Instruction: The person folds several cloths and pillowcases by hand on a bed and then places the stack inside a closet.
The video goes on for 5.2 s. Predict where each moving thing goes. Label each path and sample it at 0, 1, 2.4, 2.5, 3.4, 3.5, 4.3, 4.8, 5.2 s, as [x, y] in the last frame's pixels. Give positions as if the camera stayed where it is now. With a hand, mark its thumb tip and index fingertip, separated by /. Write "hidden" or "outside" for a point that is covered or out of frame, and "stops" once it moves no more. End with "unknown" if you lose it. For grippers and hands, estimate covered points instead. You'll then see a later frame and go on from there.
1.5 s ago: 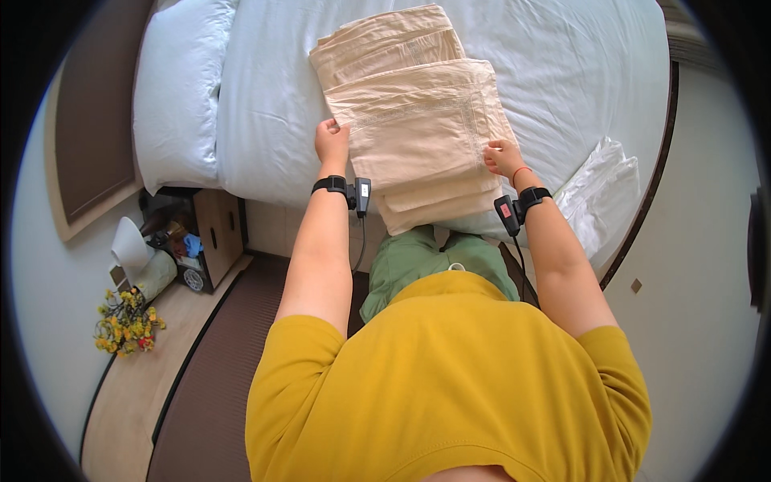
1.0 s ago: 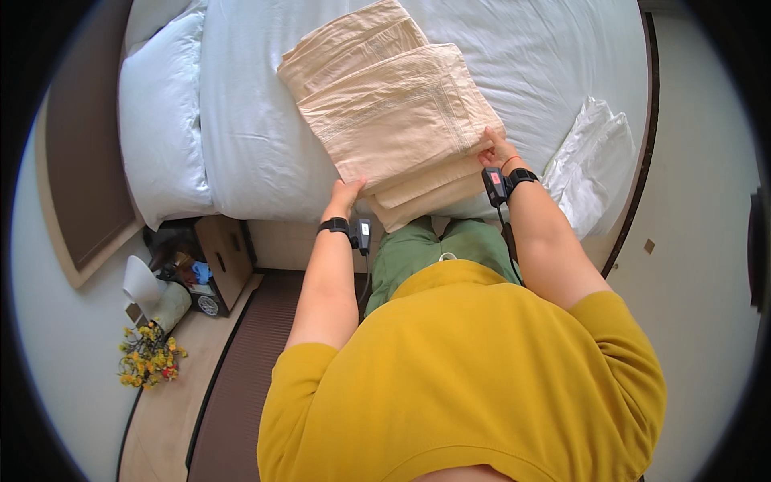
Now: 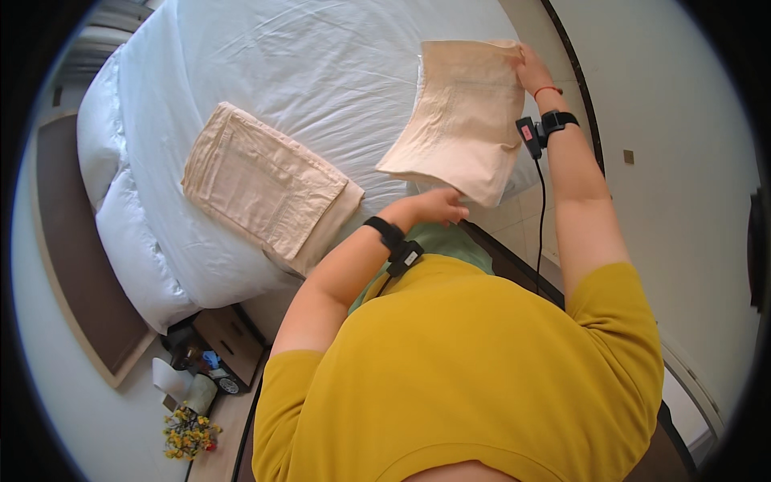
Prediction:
peach pillowcase: [267, 181] [275, 185] [277, 178] [285, 175] [293, 133] [305, 130] [305, 128] [299, 122] [295, 144]
left hand: [462, 210]/[462, 205] [319, 237]/[313, 218] [219, 229]/[221, 205] [235, 208]/[244, 188] [129, 263]/[131, 254] [126, 244]/[128, 233] [264, 211]/[268, 209] [235, 191]/[238, 192] [237, 278]/[243, 270]
right hand: [502, 63]/[506, 51] [366, 191]/[370, 189] [231, 226]/[233, 210] [248, 207]/[253, 194] [502, 17]/[489, 15] [511, 4]/[503, 2] [377, 129]/[383, 134] [390, 98]/[385, 103] [408, 84]/[401, 84]

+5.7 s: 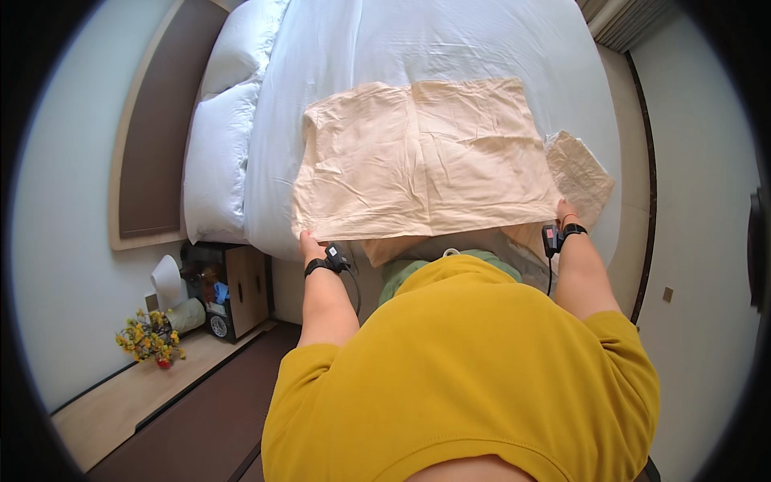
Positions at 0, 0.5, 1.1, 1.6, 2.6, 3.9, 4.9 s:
peach pillowcase: [424, 160] [417, 156] [430, 151] [452, 151] [458, 156] [436, 101] [398, 184]
left hand: [306, 223]/[312, 220] [284, 190]/[288, 183] [439, 176]/[443, 172] [469, 173]/[473, 170] [488, 199]/[486, 185] [306, 67]/[320, 57] [336, 265]/[343, 268]
right hand: [560, 188]/[558, 198] [554, 188]/[546, 193] [492, 170]/[481, 171] [501, 187]/[490, 188] [509, 176]/[495, 188] [534, 69]/[521, 64] [477, 238]/[478, 239]

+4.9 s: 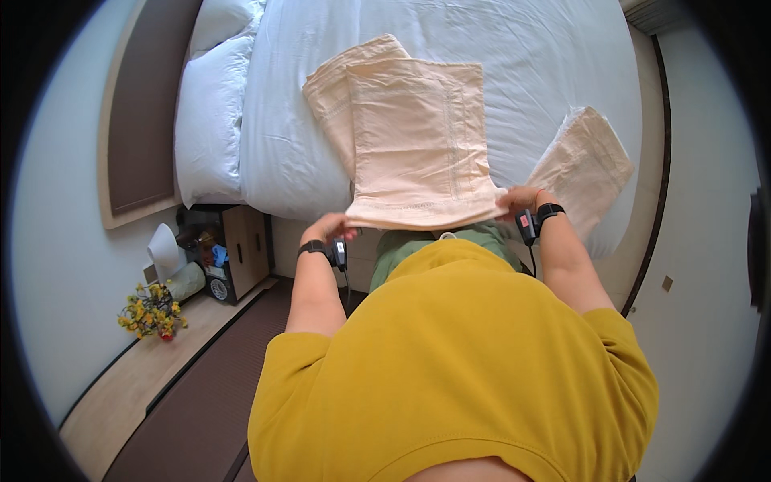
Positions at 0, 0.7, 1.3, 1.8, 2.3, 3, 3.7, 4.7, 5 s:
peach pillowcase: [419, 145] [421, 96] [420, 85] [499, 98] [608, 169] [599, 184] [584, 179] stops
large peach sheet: [331, 102] [331, 102] [331, 102] [331, 102] [331, 102] [331, 102] [387, 130] [349, 147] [350, 155]
left hand: [349, 229]/[356, 231] [372, 127]/[360, 128] [366, 120]/[363, 121] [418, 82]/[426, 86] [584, 241]/[584, 246] [542, 193]/[546, 172] [368, 186]/[350, 185] [313, 208]/[306, 197] [304, 218]/[299, 213]
right hand: [500, 212]/[501, 211] [475, 138]/[486, 142] [483, 116]/[484, 118] [585, 88]/[579, 88] [642, 176]/[637, 178] [596, 242]/[599, 239] [477, 172]/[481, 163] [455, 149]/[468, 139] [415, 135]/[419, 128]

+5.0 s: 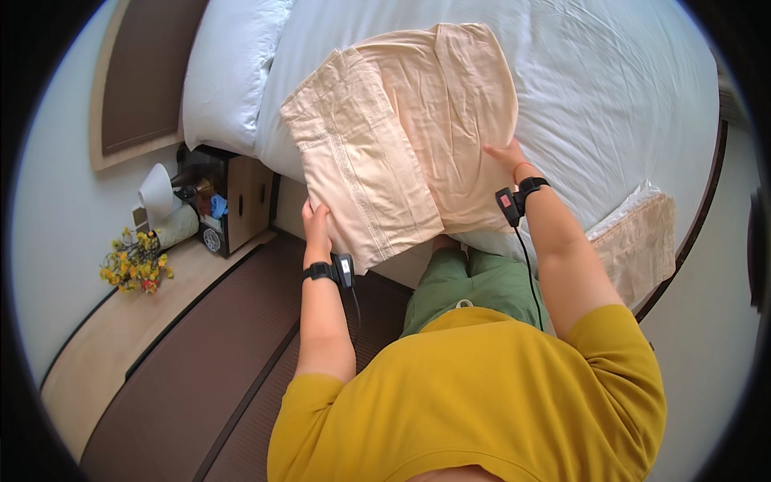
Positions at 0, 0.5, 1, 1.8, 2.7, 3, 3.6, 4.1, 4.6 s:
large peach sheet: [404, 145] [447, 146] [451, 102] [400, 76] [394, 73] [381, 74] [410, 69] [434, 79] [458, 72]
left hand: [327, 205]/[321, 193] [310, 162]/[314, 132] [376, 112]/[362, 86] [239, 83]/[240, 83] [279, 95]/[260, 83] [253, 115]/[249, 118] [323, 130]/[317, 124] [350, 95]/[359, 79] [370, 20]/outside
right hand: [486, 142]/[490, 132] [566, 141]/[563, 119] [534, 210]/[555, 193] [464, 198]/[473, 185] [402, 151]/[409, 141] [373, 149]/[378, 143] [346, 59]/[357, 53] [486, 118]/[504, 111] [570, 126]/[595, 125]

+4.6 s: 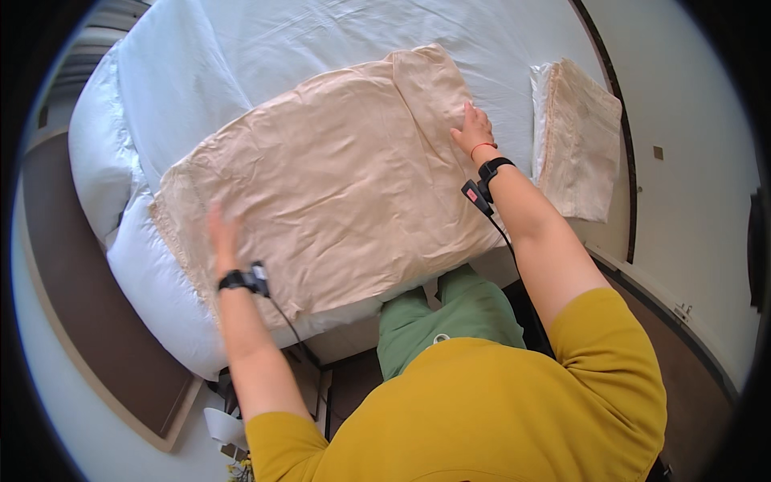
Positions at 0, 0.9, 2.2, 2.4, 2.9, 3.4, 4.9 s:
large peach sheet: [337, 187] [359, 215] [319, 304] [326, 307] [365, 369] [391, 409] [320, 219]
left hand: [240, 216]/[219, 201] [352, 249]/[352, 246] [281, 351]/[296, 341] [262, 356]/[271, 342] [297, 444]/[297, 425] outside/[318, 476] [351, 313]/[348, 300]
right hand: [454, 128]/[470, 102] [474, 274]/[470, 276] [469, 361]/[454, 344] [472, 357]/[461, 340] [478, 391]/[478, 383] [498, 388]/[499, 380] [470, 255]/[474, 234]

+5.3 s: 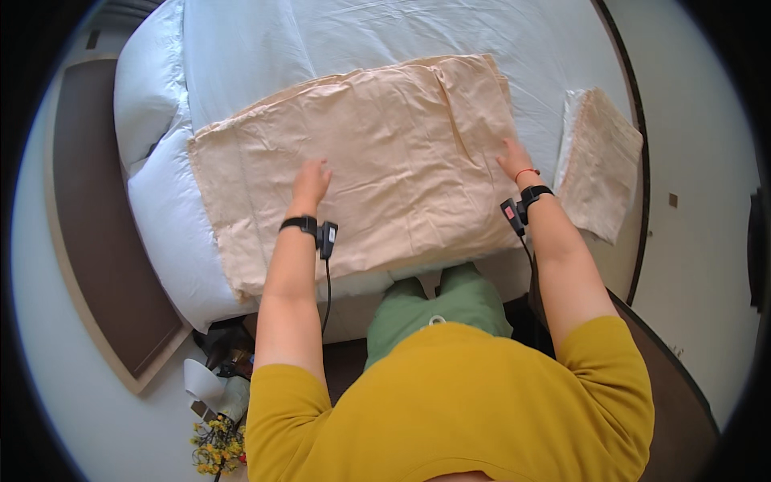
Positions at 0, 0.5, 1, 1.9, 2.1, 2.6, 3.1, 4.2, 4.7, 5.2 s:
large peach sheet: [361, 169] [388, 146] [383, 146] [366, 198] [392, 199] [283, 247] [286, 212] [277, 201] [454, 162] [487, 157]
left hand: [330, 170]/[324, 159] [324, 93]/[318, 84] [334, 75]/[316, 67] [442, 244]/[425, 221] [468, 259]/[465, 248] [272, 297]/[284, 281] [270, 282]/[265, 282] [281, 263]/[269, 238] [390, 255]/[375, 235] [533, 206]/[527, 198]
right hand: [496, 154]/[503, 137] [489, 92]/[498, 91] [502, 86]/[506, 88] [539, 174]/[531, 171] [575, 165]/[569, 168] [292, 251]/[267, 223] [383, 218]/[388, 197] [336, 166]/[334, 143] [528, 189]/[537, 168] [571, 199]/[569, 191]

